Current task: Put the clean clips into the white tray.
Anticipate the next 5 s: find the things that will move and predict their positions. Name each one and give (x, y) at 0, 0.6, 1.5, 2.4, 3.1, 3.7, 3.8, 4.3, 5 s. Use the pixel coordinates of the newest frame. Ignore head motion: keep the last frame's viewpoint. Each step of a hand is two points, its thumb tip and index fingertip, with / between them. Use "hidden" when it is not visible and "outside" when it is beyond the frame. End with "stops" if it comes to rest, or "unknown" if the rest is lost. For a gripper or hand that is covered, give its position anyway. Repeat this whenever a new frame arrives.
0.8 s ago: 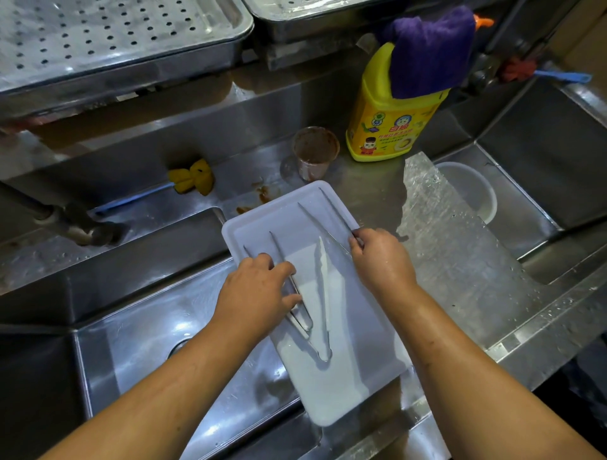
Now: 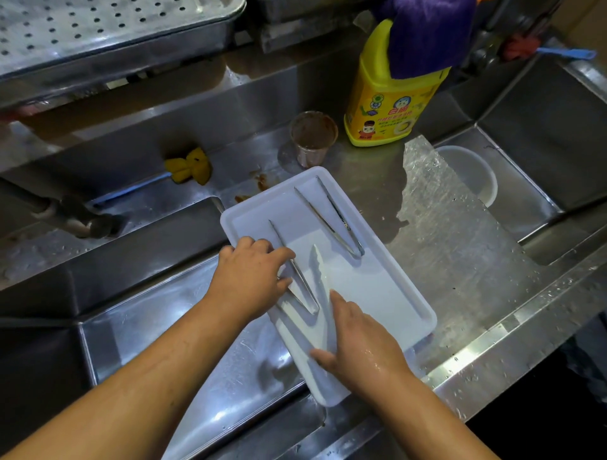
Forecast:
white plastic tongs: (316, 308) (323, 344) (323, 344) (306, 311) (311, 293) (314, 291) (313, 295) (313, 304) (313, 322)
metal tongs: (291, 270) (295, 272) (263, 257) (267, 250) stops
left hand: (293, 266)/(292, 244) (304, 283)/(299, 249) (243, 255)/(238, 232) (279, 277)/(274, 252) (276, 271)/(271, 248) (273, 273)/(271, 257) (272, 272)/(270, 262) (271, 272)/(267, 267) (271, 271)/(267, 259)
right hand: (309, 346)/(333, 285) (348, 258)/(362, 231) (277, 277)/(283, 259) (298, 334)/(332, 277) (310, 323)/(330, 263) (314, 321)/(338, 263) (312, 324)/(336, 267) (306, 332)/(334, 276) (311, 356)/(336, 291)

